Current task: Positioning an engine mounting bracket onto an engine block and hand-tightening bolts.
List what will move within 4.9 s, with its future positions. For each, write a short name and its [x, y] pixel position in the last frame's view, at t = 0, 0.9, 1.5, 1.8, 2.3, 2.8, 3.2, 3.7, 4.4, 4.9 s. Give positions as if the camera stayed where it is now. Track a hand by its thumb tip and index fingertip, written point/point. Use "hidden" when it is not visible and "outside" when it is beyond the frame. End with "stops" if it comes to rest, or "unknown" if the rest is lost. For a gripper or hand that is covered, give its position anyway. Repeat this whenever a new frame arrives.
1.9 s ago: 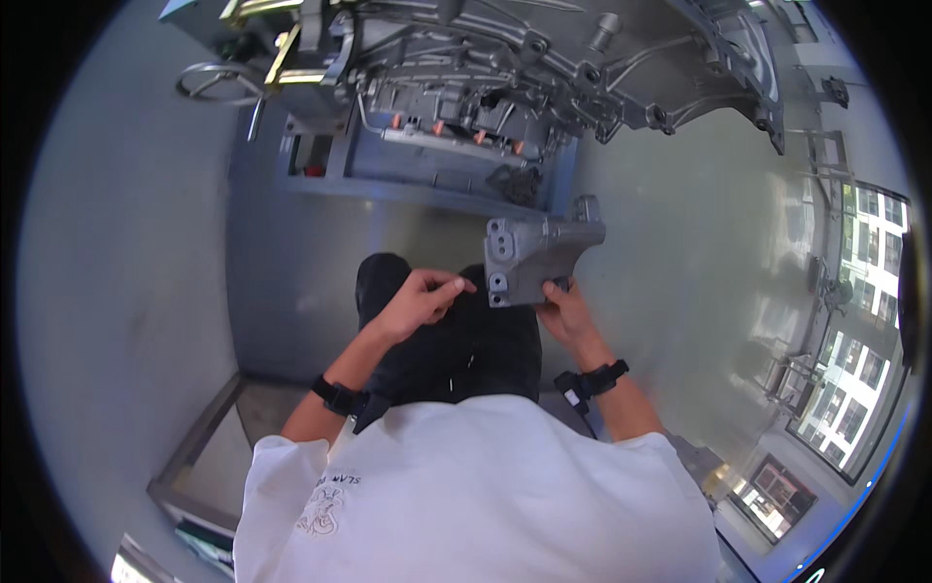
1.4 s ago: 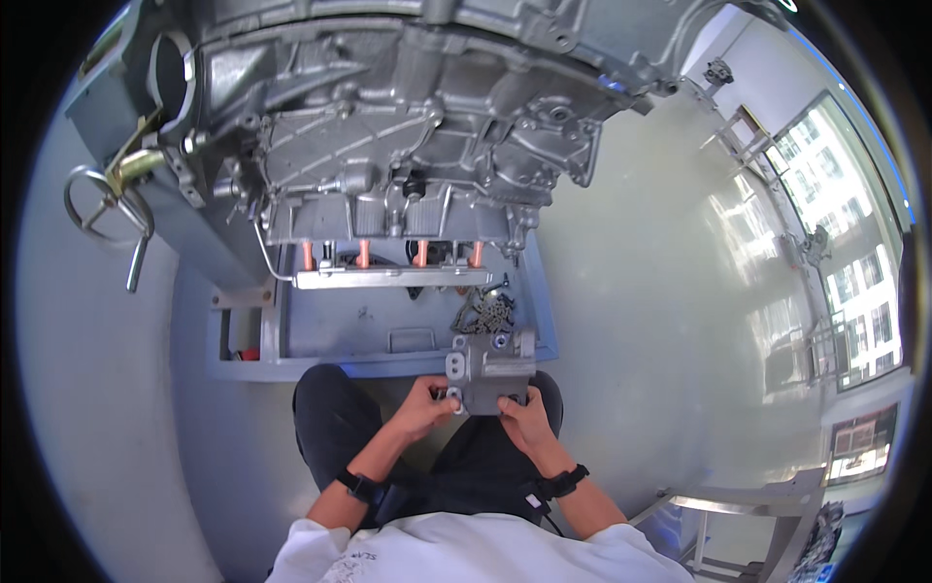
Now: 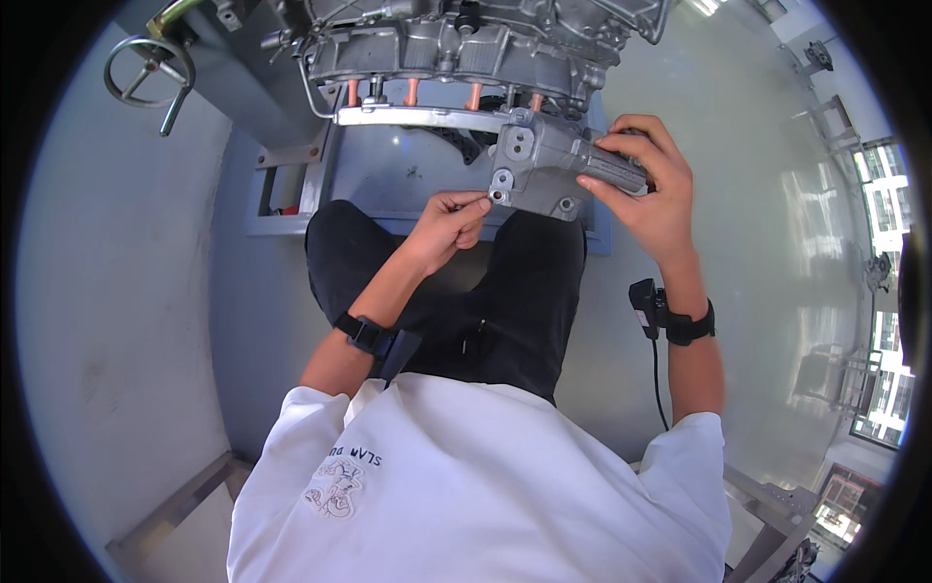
gray cast metal engine mounting bracket: [550, 166] [570, 189] [482, 299] [494, 257] [555, 119] [573, 20] outside [572, 2] [573, 48] [579, 58]
left hand: [486, 199]/[489, 215] [522, 177]/[518, 192] [439, 305]/[429, 331] [449, 275]/[439, 301] [476, 206]/[477, 202] [424, 295]/[429, 297] [436, 290]/[441, 295] [439, 294]/[444, 300] [442, 294]/[450, 301] [452, 252]/[457, 239]
right hand: [589, 179]/[604, 147] [633, 207]/[618, 190] [518, 312]/[544, 240] [514, 279]/[539, 225] [561, 193]/[594, 171] [568, 94]/[566, 65] [547, 54]/[545, 18] [515, 63]/[515, 28] [556, 88]/[646, 91] [608, 97]/[651, 105]

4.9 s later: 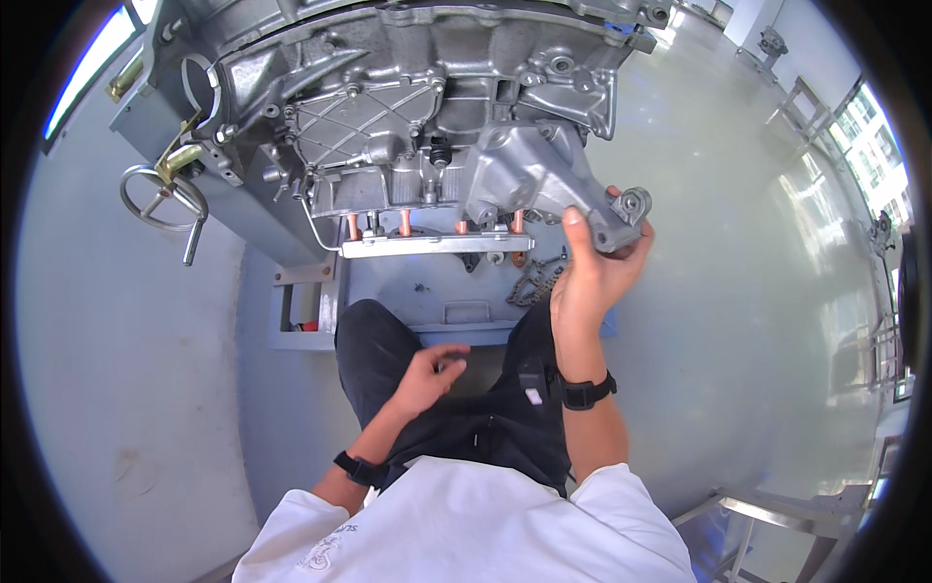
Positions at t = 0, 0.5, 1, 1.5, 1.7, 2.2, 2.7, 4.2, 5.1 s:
gray cast metal engine mounting bracket: [545, 176] [580, 241] [572, 250] [534, 254] [525, 251] [514, 237] [557, 156] [556, 124] [565, 128]
left hand: [464, 365]/[468, 352] [491, 279]/[491, 231] [488, 266]/[500, 234] [529, 211]/[518, 198] [542, 200]/[529, 188] [457, 281]/[471, 270] [504, 189]/[546, 174] [568, 148]/[582, 166] [583, 179]/[585, 204]
right hand: [576, 212]/[618, 203] [603, 268]/[584, 253] [580, 287]/[542, 270] [517, 306]/[500, 293] [529, 294]/[504, 287] [560, 289]/[537, 280] [581, 215]/[568, 183] [627, 171]/[646, 129] [592, 194]/[624, 189]

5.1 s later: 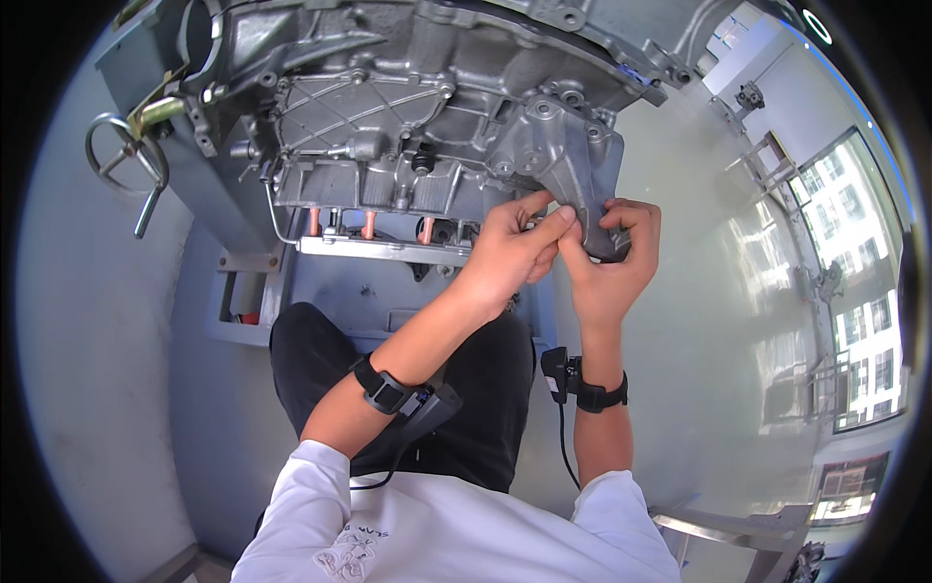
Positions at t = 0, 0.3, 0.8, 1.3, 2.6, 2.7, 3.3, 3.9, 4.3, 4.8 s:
gray cast metal engine mounting bracket: [562, 157] [566, 167] [571, 171] [559, 162] [561, 139] [562, 139] [579, 166] [565, 178] [575, 284] [573, 297]
steel bolts: hidden [530, 224] [528, 222] hidden hidden hidden hidden hidden [461, 282] [453, 288]
left hand: [570, 210]/[567, 234] [568, 209]/[566, 235] [567, 205]/[563, 234] [518, 201]/[517, 219] [464, 215]/[471, 204] [465, 217]/[472, 207] [541, 211]/[540, 221] [523, 215]/[518, 197] [496, 252]/[526, 268] [481, 274]/[514, 253]
right hand: [574, 225]/[608, 226] [576, 224]/[608, 223] [579, 226]/[611, 225] [541, 232]/[573, 226] [571, 220]/[591, 218] [570, 220]/[590, 217] [569, 231]/[599, 228] [599, 238]/[635, 249] [570, 376]/[606, 405] [560, 371]/[604, 378]

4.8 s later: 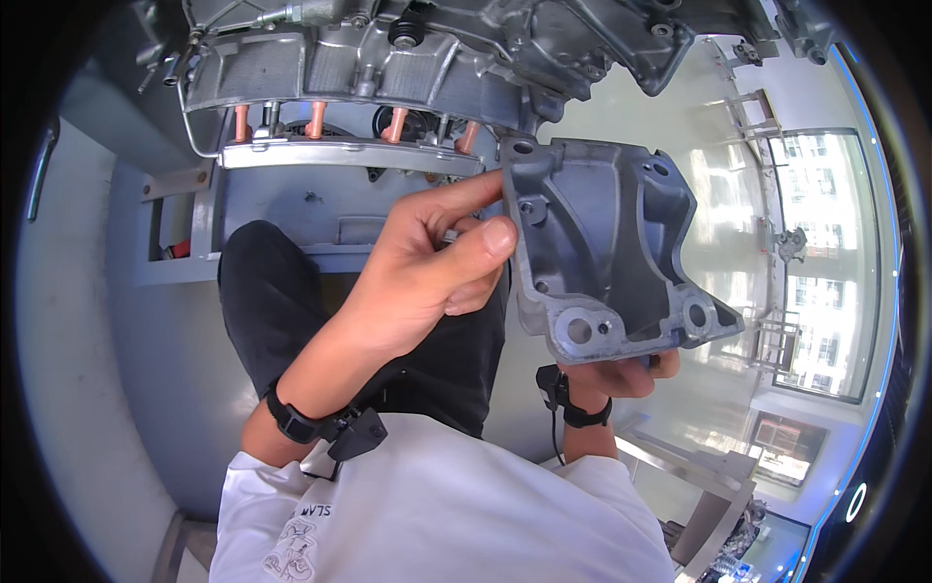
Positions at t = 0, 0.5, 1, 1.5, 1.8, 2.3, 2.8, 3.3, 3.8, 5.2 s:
gray cast metal engine mounting bracket: [609, 254] [591, 205] [588, 173] [617, 69] [628, 71] [622, 77] [622, 77] [554, 217] [593, 225] [622, 75]
steel bolts: [451, 235] [458, 203] [465, 175] hidden hidden hidden hidden [431, 206] [457, 216] hidden
left hand: [511, 226]/[540, 182] [505, 177]/[529, 168] [525, 156]/[526, 167] [517, 83]/[506, 107] [524, 80]/[507, 99] unknown
right hand: [563, 326]/[619, 345] [555, 299]/[619, 311] [572, 259]/[632, 258] [629, 174]/[679, 190] [640, 162]/[689, 174] [619, 167]/[663, 181] [631, 166]/[677, 183] [535, 297]/[556, 335] [537, 302]/[578, 329] [614, 185]/[670, 195]

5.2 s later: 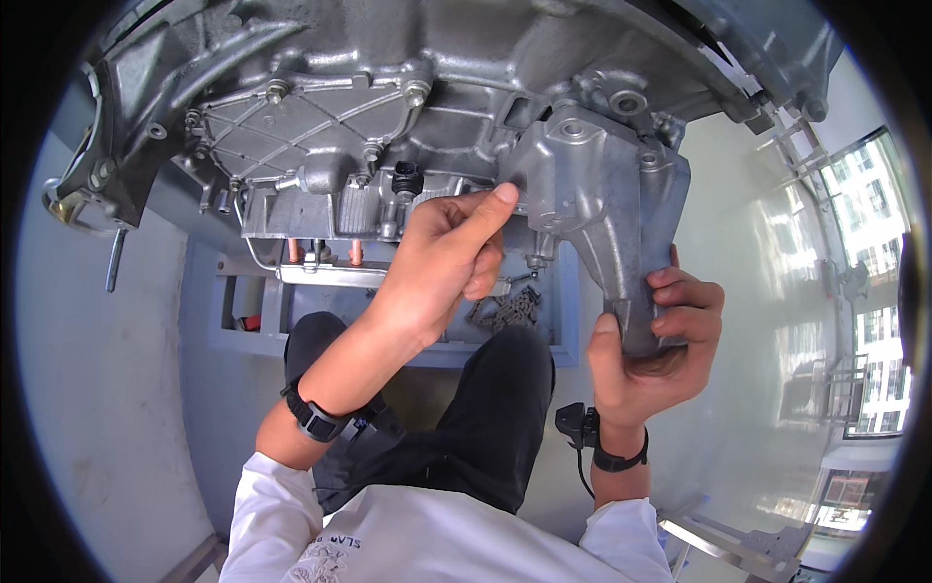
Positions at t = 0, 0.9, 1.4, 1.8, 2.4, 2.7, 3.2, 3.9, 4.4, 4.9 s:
gray cast metal engine mounting bracket: [603, 200] [611, 201] [606, 200] [605, 202] [602, 196] [609, 190] [613, 198] [588, 184] [560, 176] [536, 176]
steel bolts: hidden hidden [474, 223] [475, 227] [477, 219] [481, 213] [481, 217] [451, 200] hidden hidden
left hand: [508, 185]/[482, 242] [529, 207]/[536, 230] [525, 210]/[535, 223] [525, 212]/[535, 233] [526, 200]/[535, 221] [528, 199]/[533, 214] [533, 211]/[520, 222] [502, 200]/[479, 197] [446, 170]/[414, 188] [435, 155]/[399, 163]
right hand: [603, 317]/[659, 323] [630, 316]/[682, 317] [625, 316]/[680, 320] [628, 318]/[682, 321] [629, 296]/[669, 306] [638, 284]/[676, 299] [634, 301]/[664, 316] [632, 271]/[656, 273] [632, 300]/[666, 317] [651, 373]/[667, 345]

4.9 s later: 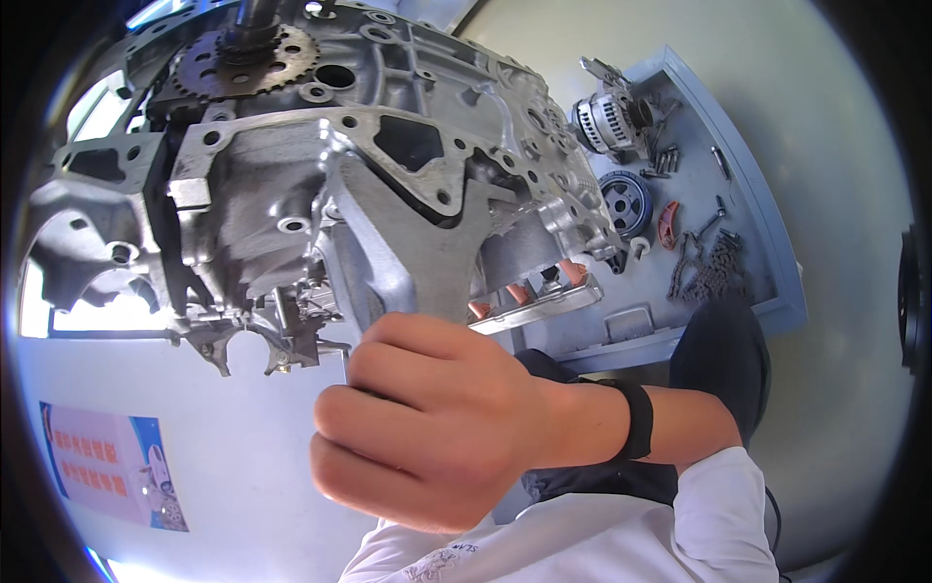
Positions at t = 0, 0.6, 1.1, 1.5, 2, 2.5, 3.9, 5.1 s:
gray cast metal engine mounting bracket: [405, 255] [386, 232] [434, 237] [440, 222] [414, 222] [406, 505] [402, 453] [478, 207]
steel bolts: hidden hidden hidden [462, 257] hidden hidden hidden [440, 271]
left hand: [387, 270]/[396, 273] [365, 265]/[406, 269] [476, 274]/[465, 279] [480, 237]/[478, 223] [415, 254]/[423, 266] [305, 302]/[313, 318] [356, 289]/[358, 311] [461, 251]/[462, 257]
right hand: [362, 457]/[368, 440] [334, 444]/[368, 434] [383, 361]/[389, 398] [398, 351]/[405, 400] [389, 408]/[391, 422] [542, 286]/[547, 226] [519, 262]/[527, 216] [531, 389]/[550, 334]

